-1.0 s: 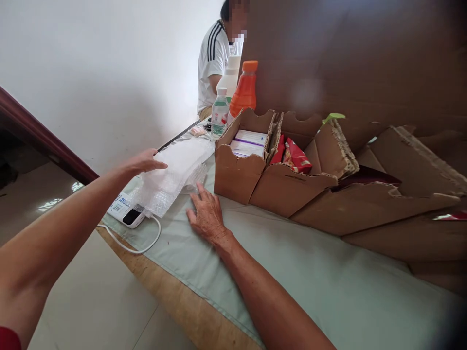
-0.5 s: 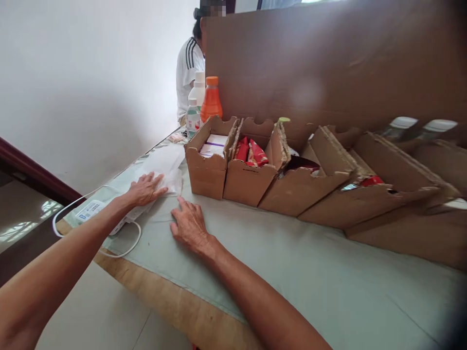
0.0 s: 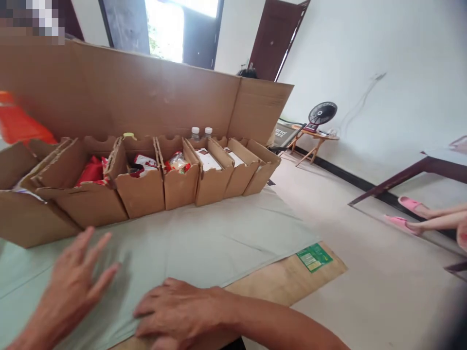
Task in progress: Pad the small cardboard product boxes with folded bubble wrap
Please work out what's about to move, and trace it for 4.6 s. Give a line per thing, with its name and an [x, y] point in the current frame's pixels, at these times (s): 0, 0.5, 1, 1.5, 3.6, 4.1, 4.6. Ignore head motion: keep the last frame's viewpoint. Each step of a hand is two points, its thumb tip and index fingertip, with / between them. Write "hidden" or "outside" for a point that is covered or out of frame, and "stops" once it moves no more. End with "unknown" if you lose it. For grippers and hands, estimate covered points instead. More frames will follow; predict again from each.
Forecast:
cardboard box with red snack packets: [263, 167] [263, 170] [267, 202] [236, 191] stops
bubble wrap sheet: hidden hidden hidden hidden hidden outside [39, 291]
right hand: [148, 349]/[143, 335] [272, 171]/[264, 164] [254, 191]/[252, 193] [300, 187]/[296, 188] unknown

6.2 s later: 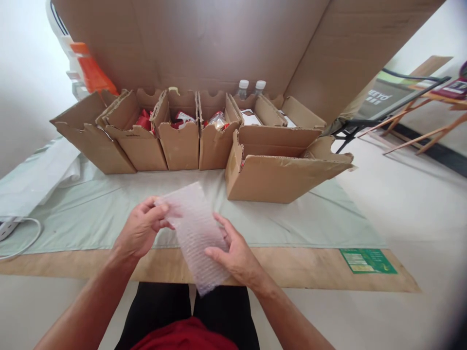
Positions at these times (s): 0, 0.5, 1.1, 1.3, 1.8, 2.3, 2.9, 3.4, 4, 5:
bubble wrap sheet: [196, 236] [207, 230] [210, 232] [212, 232] [207, 242] [196, 231] [192, 221] [196, 225] [197, 228] [190, 253]
left hand: [169, 205]/[166, 209] [156, 236]/[151, 221] [194, 247]/[193, 222] [177, 234]/[175, 217] [166, 217]/[165, 218] [166, 252]/[187, 230] [177, 242]/[179, 224] [176, 250]/[184, 241] [182, 245]/[189, 235] [186, 254]/[189, 235]
right hand: [210, 248]/[213, 216] [247, 217]/[246, 203] [246, 250]/[241, 231] [252, 229]/[246, 219] [236, 250]/[233, 237] [213, 257]/[205, 250] [215, 259]/[202, 249] [202, 242]/[193, 241] [207, 244]/[199, 237] [203, 252]/[201, 237]

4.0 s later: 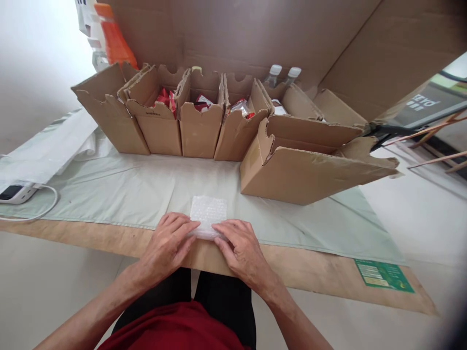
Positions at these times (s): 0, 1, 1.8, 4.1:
cardboard box with red snack packets: [310, 160] [310, 160] [310, 160] [279, 204]
bubble wrap sheet: [208, 217] [201, 240] [239, 255] [298, 187]
left hand: [193, 232]/[201, 223] [200, 242]/[201, 223] [235, 262]/[244, 233] [224, 214]/[217, 189]
right hand: [218, 234]/[210, 227] [216, 242]/[214, 227] [268, 254]/[266, 253] [295, 225]/[298, 219]

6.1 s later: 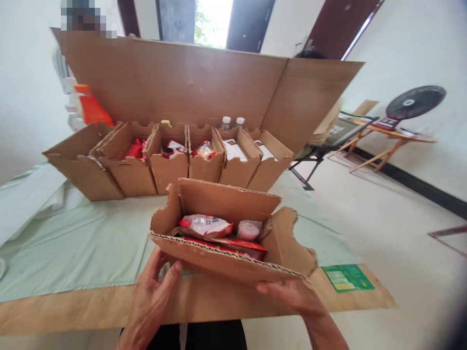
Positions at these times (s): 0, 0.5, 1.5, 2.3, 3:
cardboard box with red snack packets: [230, 243] [360, 252] [306, 167] [305, 161] [305, 161]
cardboard box with white carton: [268, 159] [268, 159] [268, 159] [272, 166] [341, 266]
left hand: [177, 257]/[176, 244] [242, 250]/[240, 220] [234, 260]/[241, 244] [236, 259]/[240, 244] [268, 237]/[257, 205]
right hand: [258, 282]/[268, 236] [364, 282]/[399, 270] [277, 187]/[311, 178] [273, 177]/[275, 178] [394, 344]/[397, 321]

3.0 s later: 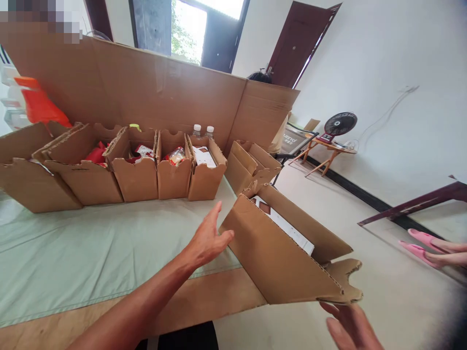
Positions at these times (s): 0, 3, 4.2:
cardboard box with white carton: [288, 251] [179, 189] [179, 189]
bubble wrap sheet: hidden outside [111, 266]
left hand: [230, 232]/[222, 203] outside [76, 312]/[80, 286]
right hand: [322, 307]/[325, 288] [170, 255]/[168, 245] [129, 287]/[126, 269]

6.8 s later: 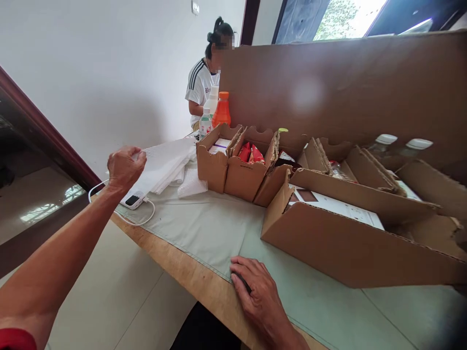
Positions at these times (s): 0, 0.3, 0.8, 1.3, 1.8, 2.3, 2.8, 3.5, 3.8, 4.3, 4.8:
bubble wrap sheet: [166, 157] [183, 216] [260, 296] [265, 339] [246, 287] [241, 266] [240, 265] [241, 271] [240, 263] [238, 271] [234, 271]
left hand: [145, 154]/[146, 155] [202, 241]/[205, 244] outside/[268, 348] outside [222, 330]/[235, 330] [222, 300]/[224, 269] [225, 332]/[234, 316] [227, 311]/[237, 300] [229, 291]/[234, 277] [228, 289]/[230, 271] [221, 278]/[220, 262]
right hand: [237, 273]/[229, 270] [243, 275]/[235, 264] [285, 297]/[275, 293] [275, 275]/[263, 249] [273, 297]/[271, 256] [263, 310]/[266, 282] [257, 322]/[245, 316] [261, 315]/[250, 300] [254, 309]/[245, 291] [252, 309]/[243, 293] [253, 291]/[244, 274]

